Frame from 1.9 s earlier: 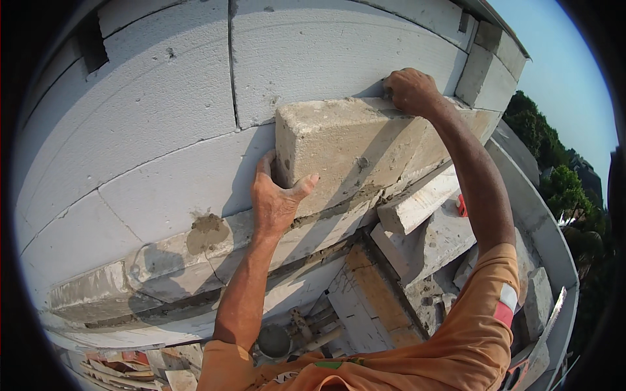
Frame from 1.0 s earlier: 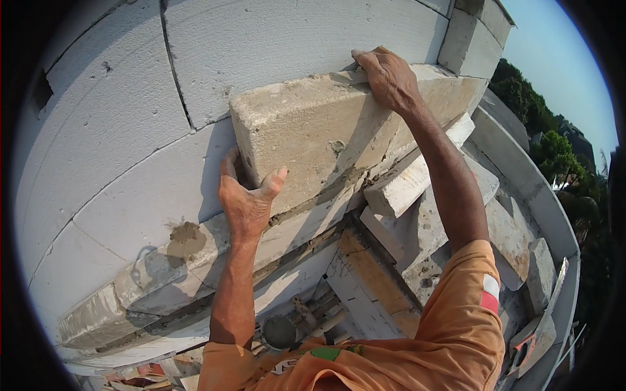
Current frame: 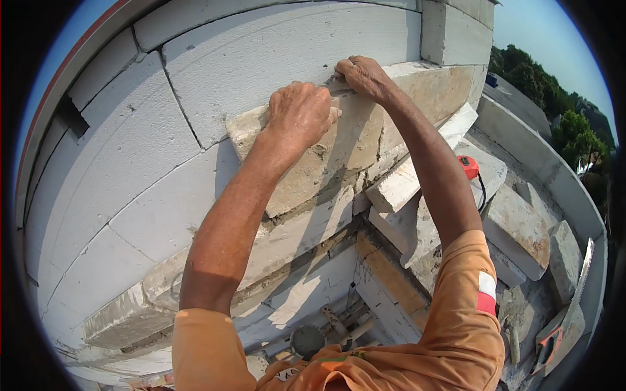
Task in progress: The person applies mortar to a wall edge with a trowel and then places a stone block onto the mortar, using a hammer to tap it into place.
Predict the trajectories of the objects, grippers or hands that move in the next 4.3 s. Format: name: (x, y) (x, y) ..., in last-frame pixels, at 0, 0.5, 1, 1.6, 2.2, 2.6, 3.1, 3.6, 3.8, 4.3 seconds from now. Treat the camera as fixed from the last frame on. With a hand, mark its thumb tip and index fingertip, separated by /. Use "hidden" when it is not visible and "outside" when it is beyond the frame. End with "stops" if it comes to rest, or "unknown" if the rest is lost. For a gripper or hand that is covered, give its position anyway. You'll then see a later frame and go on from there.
claw hammer with wooden handle: (461, 281) (461, 281) (461, 281) (464, 291) (484, 262) (398, 190) (377, 168) (383, 169) (374, 159) (375, 160)
tan stone block: (309, 154) (305, 148) (302, 146) (312, 147) (309, 146) (312, 144) (306, 144) (310, 142) (307, 142) (306, 144)
left hand: (336, 120)/(313, 114) (331, 120)/(304, 114) (327, 105)/(300, 95) (328, 113)/(302, 108) (329, 117)/(305, 113) stops
right hand: (337, 66)/(344, 76) (421, 46)/(404, 52) (529, 304)/(534, 301) (456, 314)/(465, 311) (456, 273)/(470, 263) (378, 196)/(393, 188) (359, 172)/(379, 161) (359, 168)/(388, 157) stops

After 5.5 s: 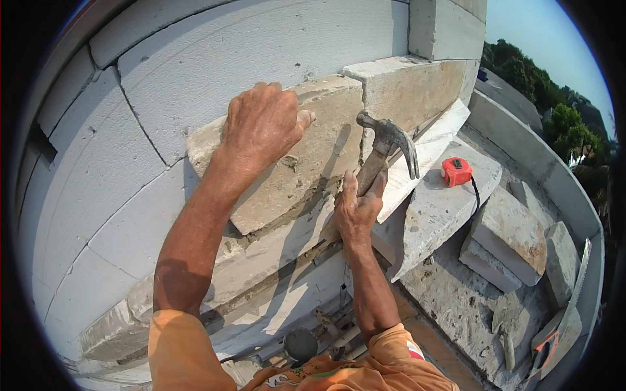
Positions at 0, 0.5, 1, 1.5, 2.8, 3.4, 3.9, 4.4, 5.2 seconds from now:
claw hammer with wooden handle: (372, 168) (356, 254) (445, 334) (455, 331) hidden hidden hidden (450, 342) (450, 342)
tan stone block: (287, 154) (303, 154) (290, 152) stops
left hand: (309, 122)/(283, 118) (304, 111)/(277, 102) (316, 187)/(298, 145) (283, 104)/(264, 80) (206, 202)/(180, 177) unknown
right hand: (351, 173)/(370, 163) (332, 274)/(352, 254) (426, 336)/(435, 327) (443, 328)/(461, 322) (464, 293)/(489, 283) (466, 274)/(482, 265) (403, 291)/(410, 283) (333, 320)/(339, 311) (321, 336)/(323, 327)

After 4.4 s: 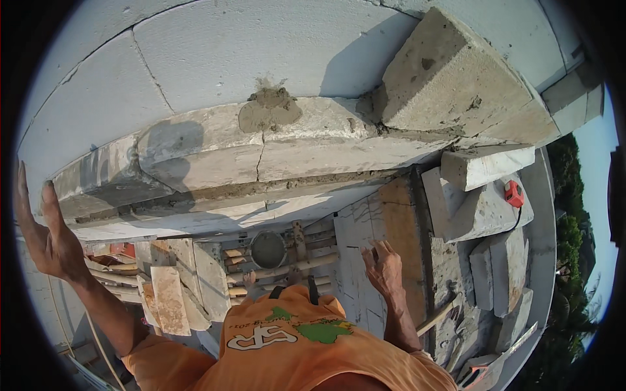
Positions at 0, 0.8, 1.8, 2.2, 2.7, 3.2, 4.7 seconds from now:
right hand: (365, 250)/(372, 243) (316, 256)/(320, 248) (290, 269)/(297, 262) (289, 272)/(298, 265) (284, 270)/(293, 264) (282, 267)/(290, 260) (270, 255)/(277, 248)

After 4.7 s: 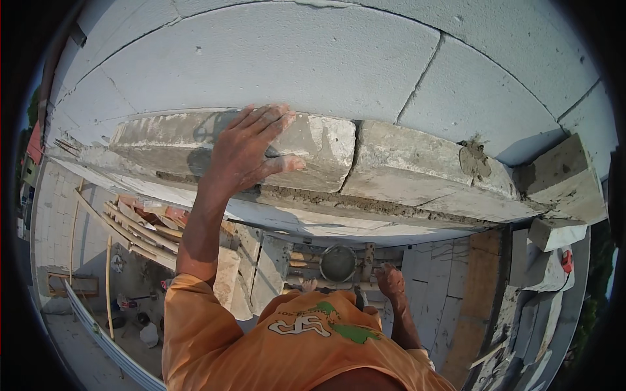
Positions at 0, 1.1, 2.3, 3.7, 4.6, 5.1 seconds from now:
claw hammer with wooden handle: (491, 352) (491, 352) hidden (484, 359) (528, 271) (407, 158)
left hand: (299, 169)/(287, 116) (296, 172)/(290, 111) (311, 166)/(292, 112) (280, 168)/(275, 109) (299, 174)/(287, 108) (298, 173)/(282, 111)
right hand: (377, 272)/(383, 266) (375, 277)/(381, 271) (373, 273)/(379, 267) (477, 350)/(479, 353) (509, 277)/(536, 270) (414, 201)/(424, 146)

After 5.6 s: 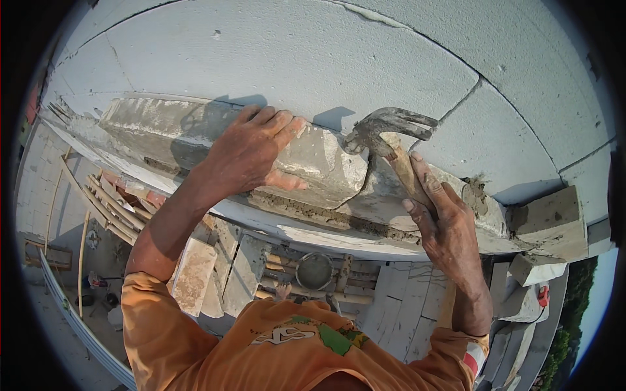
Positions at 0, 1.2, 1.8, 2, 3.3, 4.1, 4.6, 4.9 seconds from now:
claw hammer with wooden handle: (405, 170) (437, 150) (405, 166) (413, 158) (402, 161) (430, 149) (426, 149) (405, 158)
right hand: (411, 208)/(417, 165) (427, 192)/(437, 144) (417, 200)/(422, 153) (417, 204)/(420, 157) (418, 198)/(422, 154) (427, 195)/(437, 148) (427, 196)/(434, 150) (417, 197)/(420, 154)

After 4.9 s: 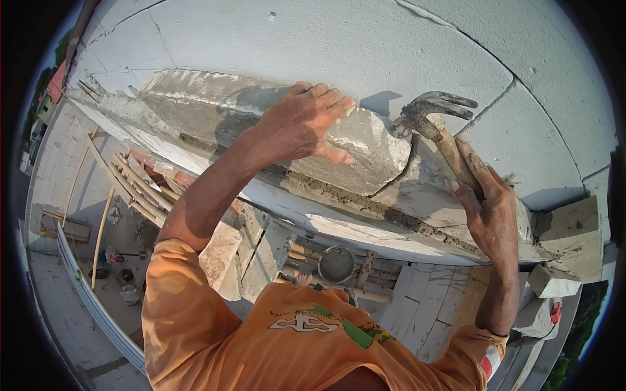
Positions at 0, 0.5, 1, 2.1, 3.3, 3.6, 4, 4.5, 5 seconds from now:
claw hammer with wooden handle: (449, 150) (476, 146) (492, 257) (486, 251) (442, 267) (442, 290) (442, 308) (450, 360) (473, 383)
left hand: (346, 165)/(348, 99) (345, 167)/(346, 101) (314, 147)/(330, 91) (343, 165)/(347, 98) (344, 158)/(377, 144) (338, 161)/(372, 141) (374, 176)/(376, 130) (368, 149)/(366, 110) unknown
right hand: (457, 189)/(463, 148) (471, 190)/(484, 148) (476, 271)/(500, 249) (467, 266)/(488, 247) (428, 279)/(450, 265) (429, 298)/(445, 287) (430, 312)/(444, 308) (442, 358)/(450, 362) (469, 383)/(470, 384)

